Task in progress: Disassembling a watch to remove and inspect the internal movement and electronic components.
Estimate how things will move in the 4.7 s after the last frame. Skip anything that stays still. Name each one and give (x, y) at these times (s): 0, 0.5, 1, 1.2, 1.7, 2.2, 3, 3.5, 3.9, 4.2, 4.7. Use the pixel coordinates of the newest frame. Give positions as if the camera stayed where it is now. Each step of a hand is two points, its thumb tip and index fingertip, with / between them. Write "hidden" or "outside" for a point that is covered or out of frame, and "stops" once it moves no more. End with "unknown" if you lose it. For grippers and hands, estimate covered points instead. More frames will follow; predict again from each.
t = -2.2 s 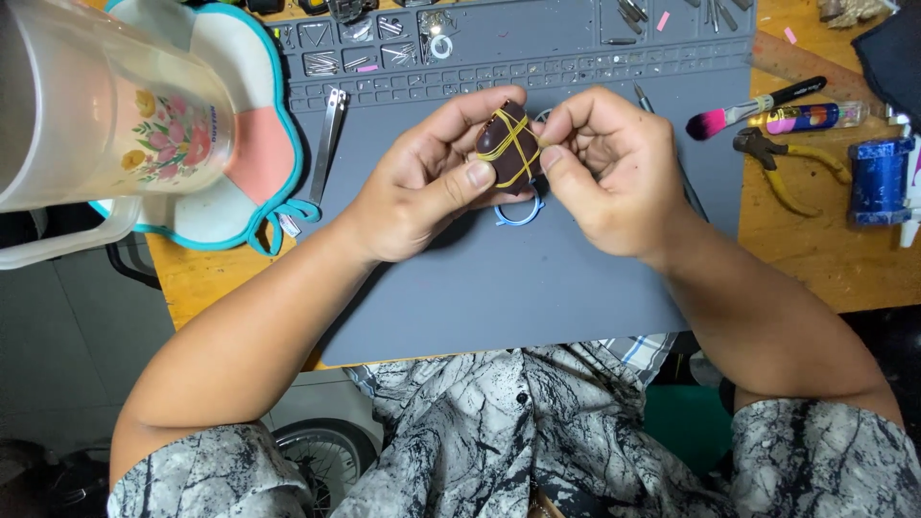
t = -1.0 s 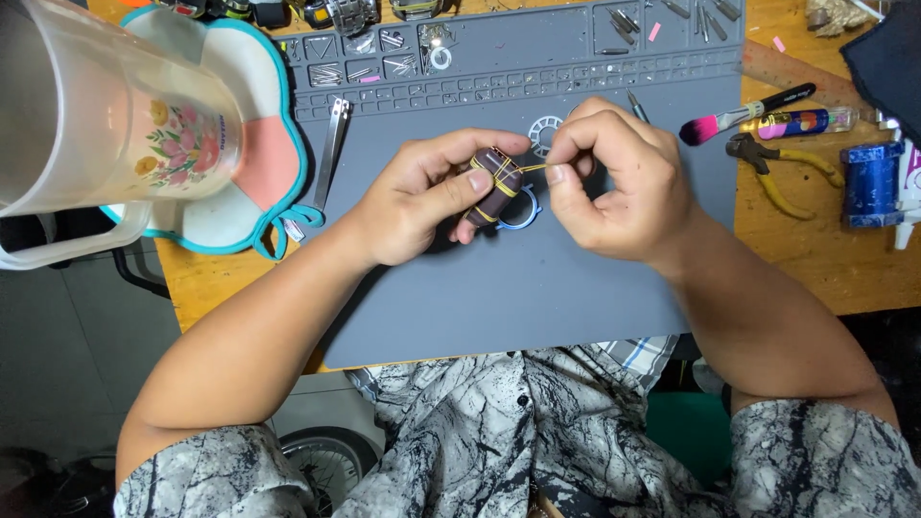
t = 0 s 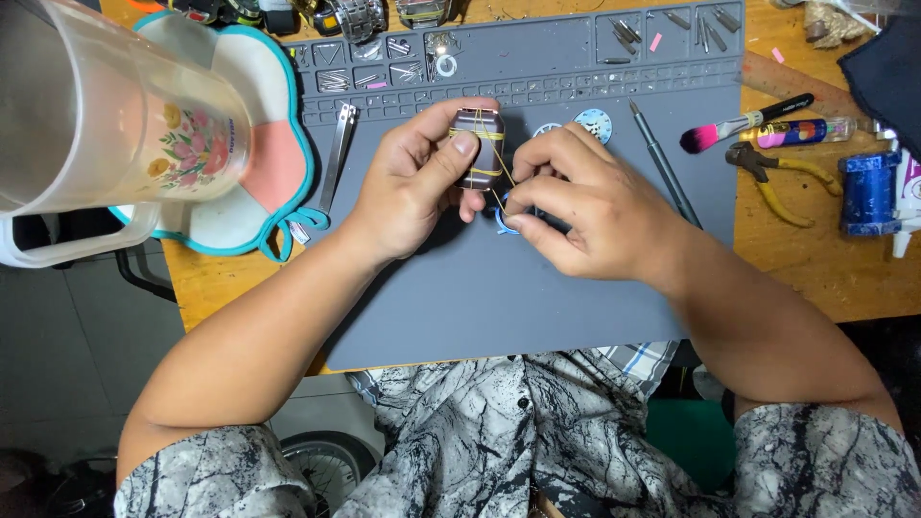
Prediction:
copper and brown smartwatch body: (479, 148) (491, 170) (461, 125) (456, 121) (455, 130) (462, 125) (509, 159) (513, 171) (512, 170) (510, 167) (503, 166)
yellow rubber band: (501, 176) (526, 149) (492, 176) (514, 212) hidden hidden hidden hidden hidden hidden hidden
yellow rubber band: (482, 173) (491, 195) (470, 145) (466, 141) (466, 150) (471, 145) (510, 189) stops
yellow rubber band: (482, 135) (496, 158) (463, 107) (459, 103) (456, 116) (458, 111) (509, 157) (512, 168) (511, 166) (509, 164) (502, 159)
left hand: (472, 140)/(497, 113) (487, 160)/(514, 138) (455, 117)/(472, 88) (449, 113)/(464, 80) (448, 128)/(464, 91) (443, 137)/(465, 78) (493, 195)/(514, 114) (496, 203)/(524, 128) (498, 202)/(522, 128) (496, 200)/(519, 126) (495, 198)/(510, 122)
right hand: (515, 211)/(519, 209) (545, 148)/(544, 156) (520, 194)/(520, 193) (530, 201)/(526, 197) (625, 10)/outside (571, 16)/(606, 36) (521, 184)/(532, 182) (526, 190)/(540, 188) (525, 186)/(537, 190) stops

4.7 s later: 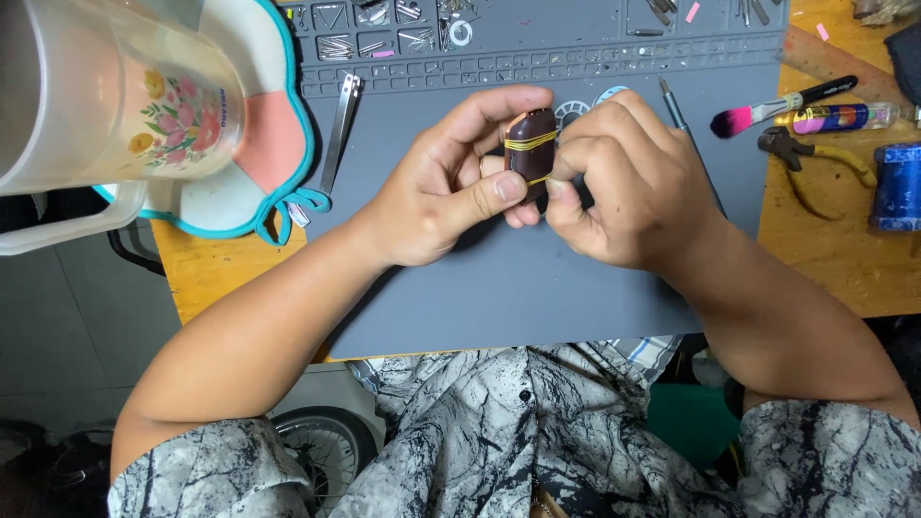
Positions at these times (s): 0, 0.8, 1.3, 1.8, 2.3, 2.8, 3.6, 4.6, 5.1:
copper and brown smartwatch body: (530, 150) (530, 148) (533, 149) (537, 150) (543, 160) (538, 160) (521, 178) (502, 146) (490, 126)
yellow rubber band: (537, 180) (535, 175) (536, 176) (533, 182) (540, 190) (534, 183) (547, 200) (574, 176) (630, 67)
yellow rubber band: (530, 141) (530, 132) (533, 134) (537, 139) (546, 149) (542, 145) (516, 170) (478, 127) (463, 107)
left hand: (520, 186)/(539, 99) (517, 176)/(536, 89) (514, 181)/(540, 90) (518, 211)/(541, 89) (537, 213)/(549, 102) (537, 207)/(545, 103) (544, 227)/(522, 146) (508, 147)/(500, 113) (482, 127)/(492, 85)
right hand: (558, 166)/(570, 169) (554, 171)/(571, 162) (562, 179)/(571, 169) (555, 179)/(571, 175) (559, 184)/(572, 184) (558, 180)/(569, 179) (564, 189)/(586, 188) (599, 183)/(612, 179) (667, 37)/outside

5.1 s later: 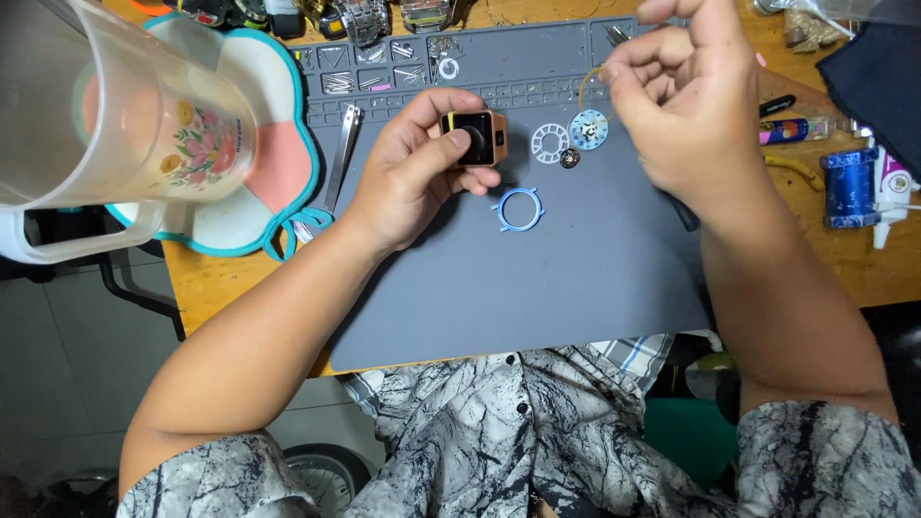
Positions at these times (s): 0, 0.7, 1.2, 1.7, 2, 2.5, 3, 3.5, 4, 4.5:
copper and brown smartwatch body: (475, 140) (509, 155) (515, 159) (520, 168) (513, 150) (514, 160) (522, 185) (523, 186) (513, 181) (509, 176)
yellow rubber band: (450, 124) (501, 145) (513, 154) (518, 167) (516, 156) (521, 153) (528, 183) (530, 180) (516, 178) (515, 173)
left hand: (468, 140)/(475, 105) (497, 170)/(497, 103) (499, 183)/(515, 99) (505, 186)/(526, 117) (517, 187)/(510, 101) (513, 179)/(514, 108) (502, 185)/(526, 162) (506, 182)/(527, 158) (521, 189)/(527, 153) (523, 184)/(525, 154)
right hand: (618, 61)/(646, 24) (529, 157)/(522, 123) (521, 211)/(536, 175) (540, 169)/(576, 127) (547, 179)/(582, 116) (539, 179)/(549, 111) (543, 176)/(561, 171) (549, 170)/(548, 175) (533, 178)/(538, 163) (529, 173)/(541, 160)

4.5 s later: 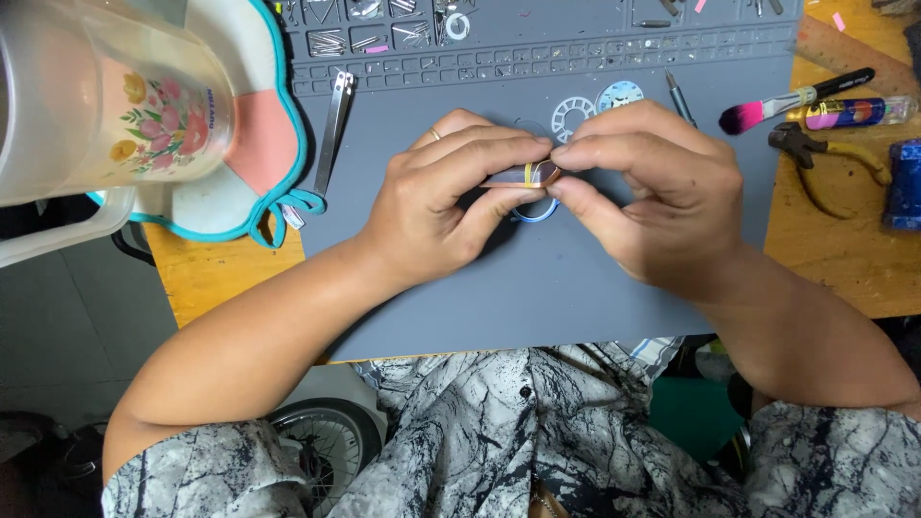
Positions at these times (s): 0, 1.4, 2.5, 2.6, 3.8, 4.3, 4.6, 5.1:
copper and brown smartwatch body: (522, 176) (517, 164) (540, 162) (530, 157) (502, 141) (479, 112) (485, 113) (518, 125)
yellow rubber band: (530, 174) (526, 156) (551, 153) (545, 157) (547, 152) (658, 65) hidden hidden
left hand: (538, 189)/(543, 150) (537, 180)/(544, 137) (546, 203)/(548, 124) (532, 174)/(539, 123) (501, 146)/(515, 89) (479, 115)/(483, 74) (476, 118)/(491, 66) (491, 143)/(501, 69)
right hand: (547, 170)/(562, 157) (551, 166)/(562, 156) (571, 155)/(581, 157) (571, 172)/(584, 165) (576, 172)/(574, 182) (675, 63)/(666, 63) outside (545, 141)/(537, 102)

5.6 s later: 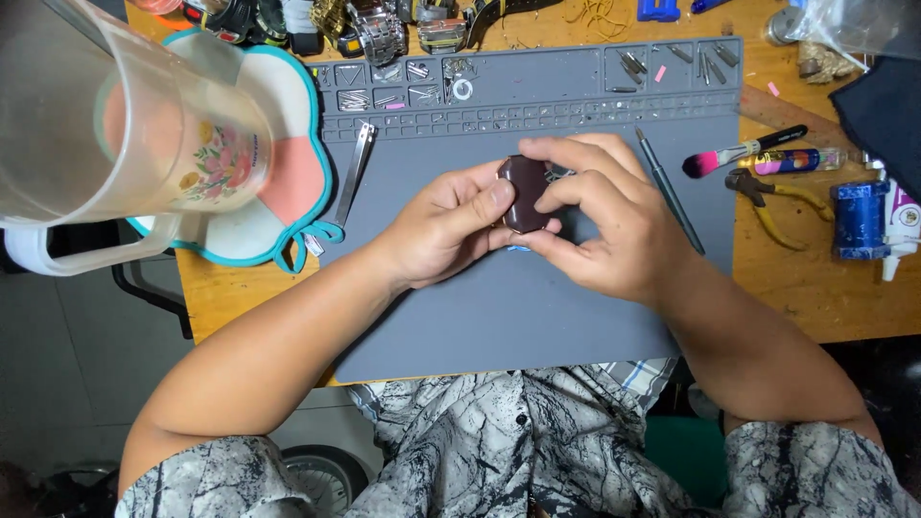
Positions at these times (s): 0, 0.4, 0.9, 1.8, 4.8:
copper and brown smartwatch body: (522, 193) (518, 191) (517, 191) (519, 198) (731, 97)
right hand: (512, 238)/(547, 202) (513, 274)/(542, 203) (539, 250)/(604, 169) (540, 264)/(600, 170) (722, 112)/(766, 70)

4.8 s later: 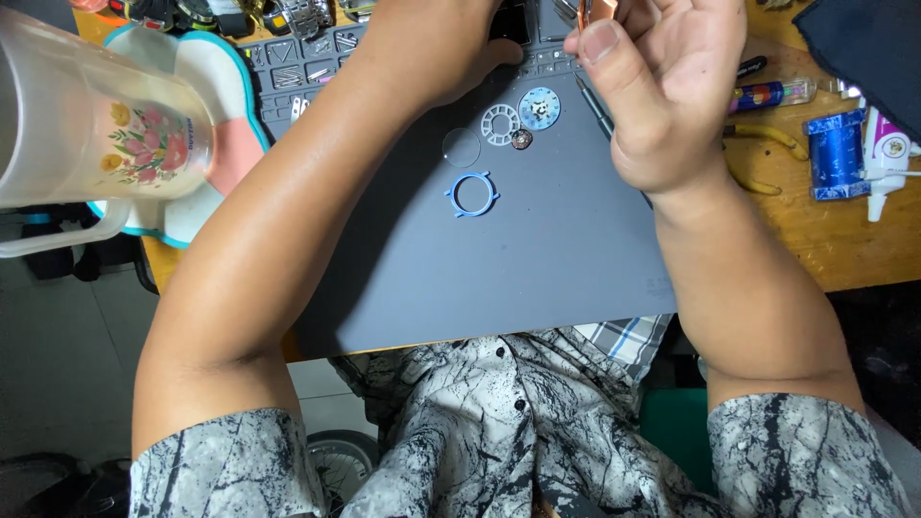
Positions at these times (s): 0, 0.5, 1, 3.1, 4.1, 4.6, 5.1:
copper and brown smartwatch body: (597, 11) (594, 11) (594, 9) (598, 5) (502, 68) (456, 111) (454, 112)
right hand: (591, 30)/outside (586, 34)/outside (586, 33)/outside (593, 34)/outside (532, 71)/(497, 25) (484, 123)/(474, 67) (495, 102)/(477, 76)

